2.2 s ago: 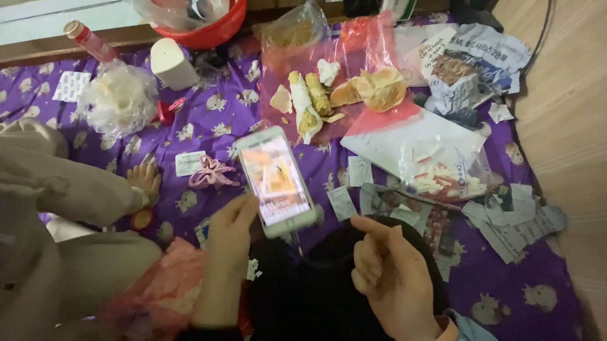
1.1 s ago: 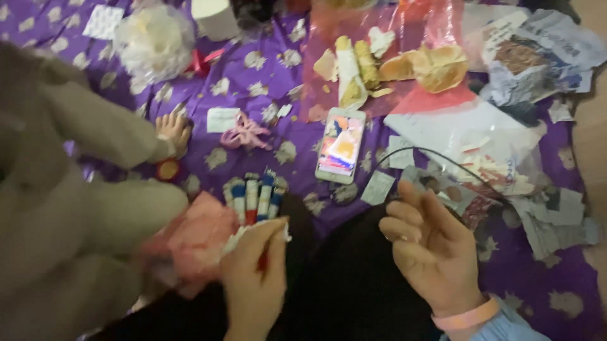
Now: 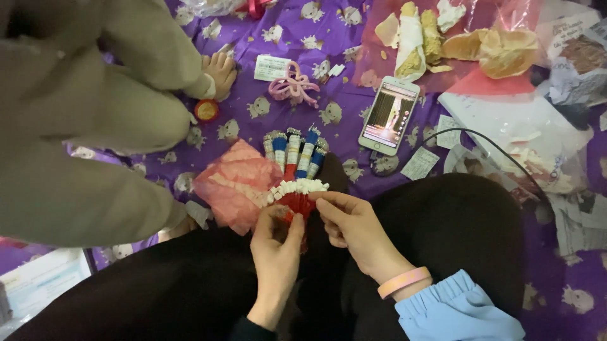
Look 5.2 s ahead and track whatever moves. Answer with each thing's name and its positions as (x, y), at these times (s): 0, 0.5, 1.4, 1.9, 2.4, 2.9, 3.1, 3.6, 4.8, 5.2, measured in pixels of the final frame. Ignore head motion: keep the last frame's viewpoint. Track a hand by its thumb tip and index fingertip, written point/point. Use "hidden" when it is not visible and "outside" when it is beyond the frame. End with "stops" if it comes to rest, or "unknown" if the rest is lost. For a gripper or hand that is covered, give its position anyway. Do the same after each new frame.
bundle of red wires with white connectors: (297, 202) (293, 202) (302, 199) (306, 200) (299, 207) (295, 213) (292, 213) (299, 212) (295, 209) (294, 210)
left hand: (298, 221)/(291, 213) (303, 219)/(299, 213) (311, 220)/(313, 214) (320, 224)/(321, 218) (313, 233)/(315, 230) (314, 247)/(315, 243) (313, 247)/(310, 239) (315, 241)/(312, 237) (311, 235)/(310, 228) (314, 244)/(313, 233)
right hand: (321, 204)/(310, 198) (321, 203)/(310, 199) (344, 204)/(336, 186) (354, 186)/(333, 194) (349, 201)/(336, 195) (339, 228)/(325, 219) (341, 229)/(329, 217) (334, 227)/(323, 223) (338, 218)/(323, 210) (342, 218)/(331, 215)

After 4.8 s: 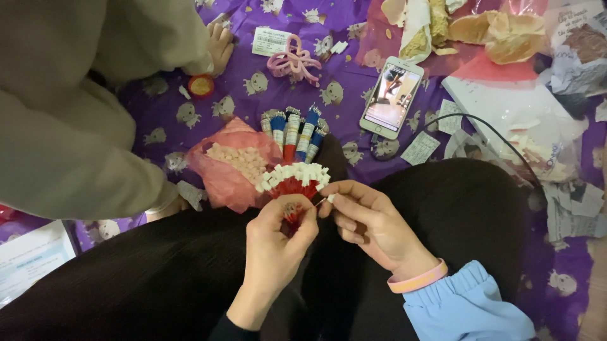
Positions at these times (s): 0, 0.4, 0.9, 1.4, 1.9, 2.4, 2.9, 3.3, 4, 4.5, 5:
bundle of red wires with white connectors: (295, 190) (294, 192) (295, 193) (296, 195) (298, 189) (299, 197) (299, 193) (297, 192) (297, 195) (299, 199) (459, 182)
left hand: (311, 218)/(310, 211) (315, 228)/(314, 216) (315, 226)/(313, 220) (315, 226)/(312, 223) (313, 214)/(315, 207) (314, 218)/(312, 212) (310, 218)/(308, 213) (313, 221)/(312, 213) (314, 218)/(306, 224) (316, 218)/(309, 226) (489, 233)/(495, 232)
right hand: (339, 200)/(323, 192) (343, 201)/(332, 197) (343, 202)/(328, 197) (336, 209)/(322, 208) (332, 198)/(322, 196) (358, 179)/(348, 174) (340, 198)/(326, 192) (338, 198)/(324, 196) (339, 201)/(325, 200) (330, 209)/(320, 207) (516, 212)/(496, 190)

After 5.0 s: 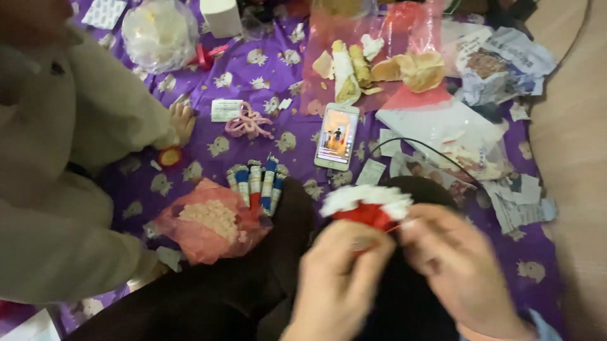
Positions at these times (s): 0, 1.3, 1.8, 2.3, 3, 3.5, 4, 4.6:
bundle of red wires with white connectors: (365, 215) (430, 220) (416, 215) (408, 221) (411, 223) (419, 222) stops
left hand: (381, 253)/(386, 251) (452, 256)/(452, 246) (434, 249)/(433, 239) (434, 256)/(439, 248) (437, 257)/(443, 247) (446, 258)/(456, 246) (433, 251)/(430, 242) (432, 263)/(431, 252)
right hand: (422, 229)/(407, 213) (466, 238)/(450, 235) (453, 251)/(445, 225) (451, 254)/(442, 237) (451, 254)/(445, 241) (455, 247)/(440, 235) (508, 252)/(493, 244) (478, 258)/(460, 248)

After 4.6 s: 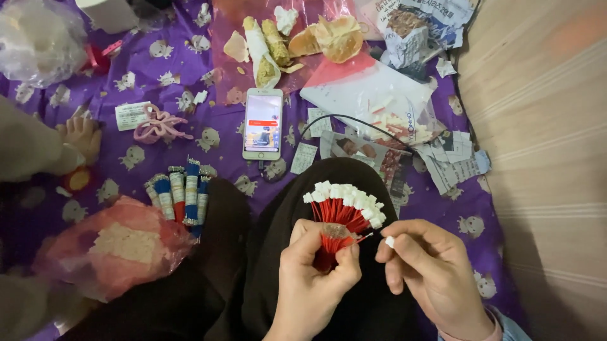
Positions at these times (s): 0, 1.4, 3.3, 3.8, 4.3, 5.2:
bundle of red wires with white connectors: (340, 216) (337, 223) hidden hidden (237, 313) (196, 256)
handful of small white connectors: hidden hidden hidden (139, 249) (220, 264) (277, 228)
left hand: (354, 254)/(352, 242) (360, 265)/(359, 262) unknown
right hand: (403, 237)/(385, 230) (394, 237)/(379, 231) (119, 261)/(109, 258) (120, 241)/(103, 236) (195, 252)/(178, 254) (265, 231)/(266, 236)

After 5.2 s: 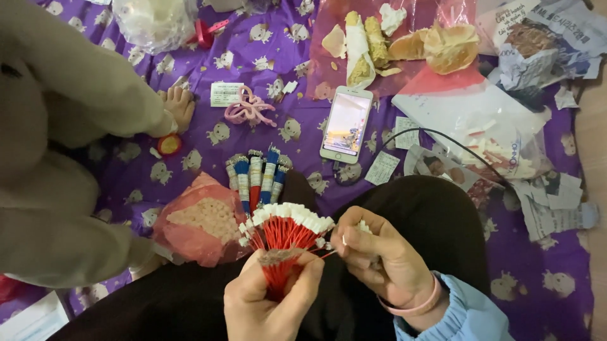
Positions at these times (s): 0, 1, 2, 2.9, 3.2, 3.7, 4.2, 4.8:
bundle of red wires with white connectors: (283, 239) (243, 223) (220, 231) (257, 235) (256, 234) (265, 236) (261, 230) (265, 231)
handful of small white connectors: (362, 230) (365, 242) (327, 218) (342, 237) (337, 241) (340, 235) (354, 243) (346, 233)
left hand: (317, 271)/(315, 269) (271, 245)/(270, 251) (245, 251)/(245, 258) (285, 267)/(284, 261) (284, 264)/(283, 260) (285, 255)/(288, 241) (281, 254)/(283, 251) (296, 266)/(294, 260)
right hand: (350, 231)/(349, 236) (368, 197)/(338, 227) (299, 228)/(293, 238) (318, 248)/(303, 236) (316, 255)/(301, 242) (315, 245)/(303, 235) (333, 219)/(316, 213) (325, 224)/(317, 233)

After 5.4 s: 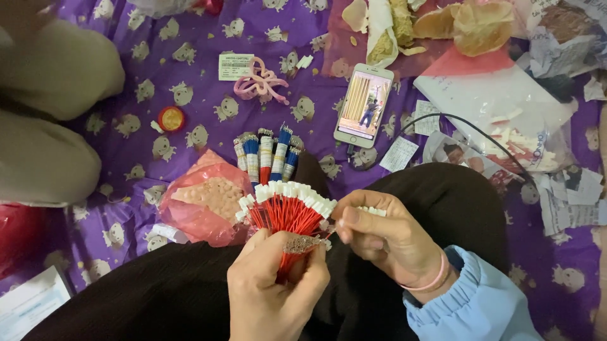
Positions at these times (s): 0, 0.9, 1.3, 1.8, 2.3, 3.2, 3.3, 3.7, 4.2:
handful of small white connectors: (372, 212) (365, 219) (374, 221) (376, 242) (363, 219) (364, 221) (364, 222) (361, 222) (373, 219)
left hand: (320, 259)/(319, 249) (318, 252)/(320, 237) (303, 237)/(307, 234) (303, 247)/(304, 243) (306, 250)/(307, 249) (302, 246)/(301, 252) (305, 250)/(308, 249) (310, 245)/(311, 248) (308, 236)/(312, 235)
right hand: (348, 214)/(340, 216) (340, 226)/(329, 223) (366, 202)/(334, 195) (346, 217)/(323, 209) (342, 223)/(322, 220) (339, 226)/(321, 222) (337, 226)/(319, 221) (336, 224)/(320, 224) (365, 199)/(335, 182)

